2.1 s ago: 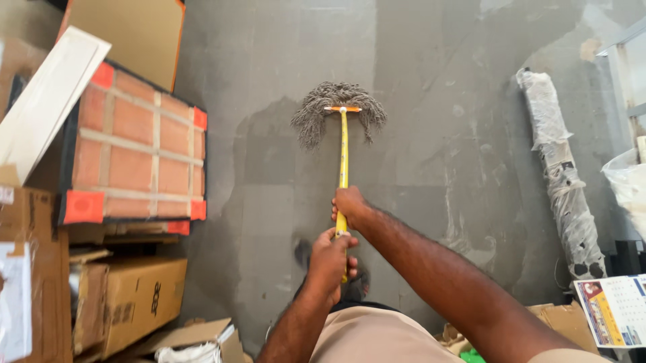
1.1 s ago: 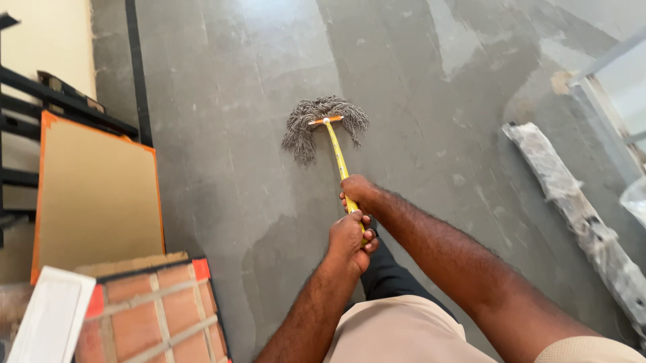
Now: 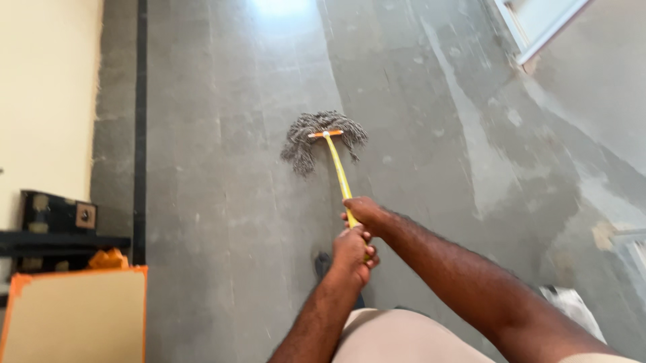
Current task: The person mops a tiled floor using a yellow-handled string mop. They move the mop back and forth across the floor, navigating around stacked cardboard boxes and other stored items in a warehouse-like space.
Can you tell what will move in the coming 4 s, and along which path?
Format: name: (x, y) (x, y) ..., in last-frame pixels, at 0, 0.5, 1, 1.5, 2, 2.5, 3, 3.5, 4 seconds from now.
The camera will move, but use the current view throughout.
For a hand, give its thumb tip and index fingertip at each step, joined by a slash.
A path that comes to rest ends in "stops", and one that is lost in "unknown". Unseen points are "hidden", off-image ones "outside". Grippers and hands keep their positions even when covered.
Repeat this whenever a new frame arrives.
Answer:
yellow-handled string mop: (338, 167) (321, 72) outside outside outside outside outside outside outside
left hand: (360, 225)/(364, 228) (334, 114)/(339, 117) (332, 8)/(336, 9) outside outside outside outside outside outside
right hand: (345, 201)/(345, 208) (327, 110)/(327, 121) (324, 28)/(323, 38) outside outside outside outside outside outside

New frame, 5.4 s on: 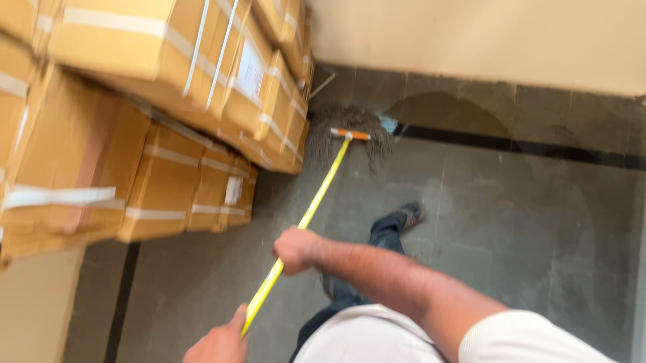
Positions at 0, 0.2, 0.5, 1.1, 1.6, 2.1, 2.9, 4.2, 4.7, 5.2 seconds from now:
yellow-handled string mop: (323, 190) (366, 144) (462, 99) (594, 109) (486, 62) (605, 38) outside outside outside outside
left hand: (244, 339)/(240, 304) (267, 273)/(272, 239) (354, 186)/(362, 165) (487, 114)/(493, 113) (346, 57)/(369, 45) outside outside outside outside outside
right hand: (287, 268)/(287, 263) (317, 215)/(317, 211) (391, 151)/(397, 156) (488, 136)/(496, 143) (396, 65)/(400, 70) (504, 43)/(509, 44) outside outside outside outside

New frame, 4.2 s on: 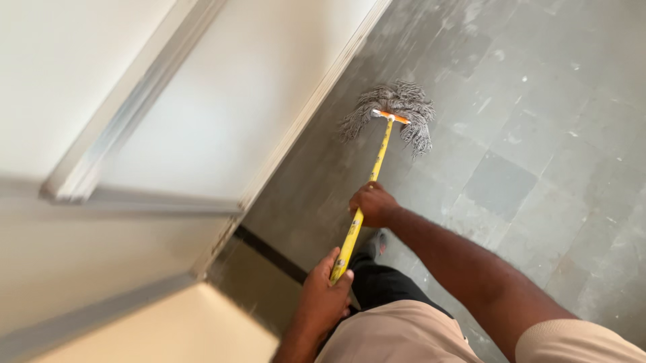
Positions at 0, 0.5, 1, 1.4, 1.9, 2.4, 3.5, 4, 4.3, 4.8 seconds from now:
yellow-handled string mop: (382, 155) (415, 74) outside outside outside outside outside outside outside outside
left hand: (348, 269)/(335, 247) (374, 151)/(375, 148) (429, 15)/(430, 16) outside outside outside outside outside outside outside
right hand: (359, 219)/(355, 216) (397, 129)/(386, 119) (421, 24)/(417, 32) outside outside outside outside outside outside outside

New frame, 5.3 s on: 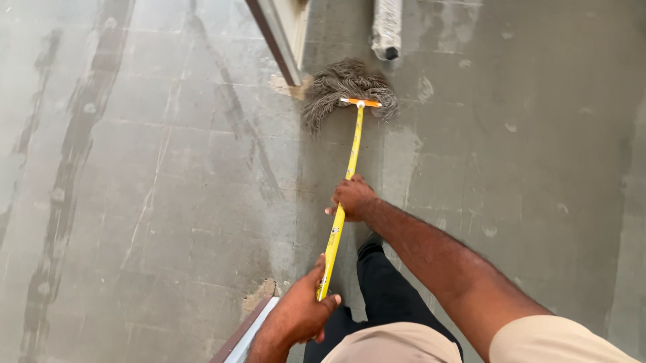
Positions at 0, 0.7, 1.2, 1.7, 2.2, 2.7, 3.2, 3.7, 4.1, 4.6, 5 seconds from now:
yellow-handled string mop: (354, 147) (302, 244) (421, 192) (610, 163) outside outside outside outside outside outside outside
left hand: (337, 300)/(317, 256) outside (294, 261)/(295, 244) (522, 190)/(513, 183) outside outside outside outside outside outside outside
right hand: (329, 215)/(344, 210) (228, 312)/(246, 308) (345, 213)/(354, 214) (508, 183)/(520, 163) outside outside outside outside outside outside outside

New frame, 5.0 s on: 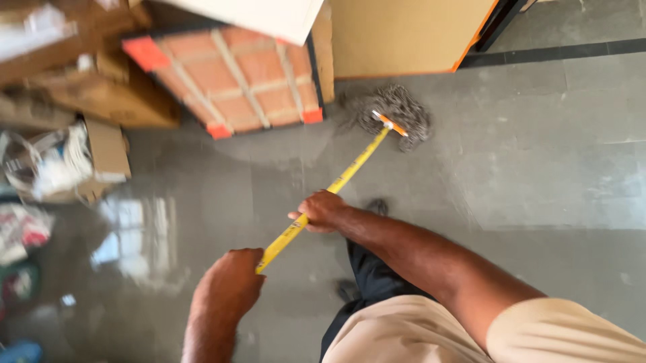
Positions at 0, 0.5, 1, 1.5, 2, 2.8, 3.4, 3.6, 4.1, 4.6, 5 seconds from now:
yellow-handled string mop: (356, 164) (463, 121) (421, 151) (460, 160) (630, 207) outside outside outside outside outside outside
left hand: (265, 279)/(259, 263) (344, 171)/(347, 160) (279, 145)/(293, 130) (319, 149)/(335, 139) (542, 211)/(537, 210) outside outside outside outside outside outside
right hand: (292, 219)/(315, 222) (377, 152)/(390, 165) (331, 159)/(337, 160) (360, 154)/(370, 161) (539, 205)/(537, 203) outside outside outside outside outside outside

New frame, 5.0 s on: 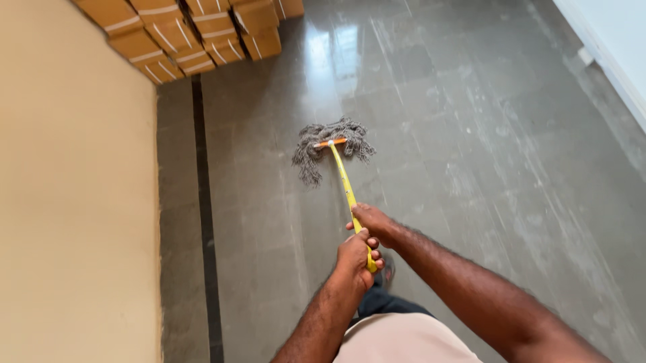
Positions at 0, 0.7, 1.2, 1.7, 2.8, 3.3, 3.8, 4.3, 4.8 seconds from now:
yellow-handled string mop: (343, 175) (339, 41) outside outside outside outside outside outside outside
left hand: (365, 228)/(369, 230) (361, 79)/(369, 85) (375, 14)/(375, 25) outside outside outside outside outside outside
right hand: (355, 207)/(350, 211) (357, 55)/(371, 55) outside outside outside outside outside outside outside

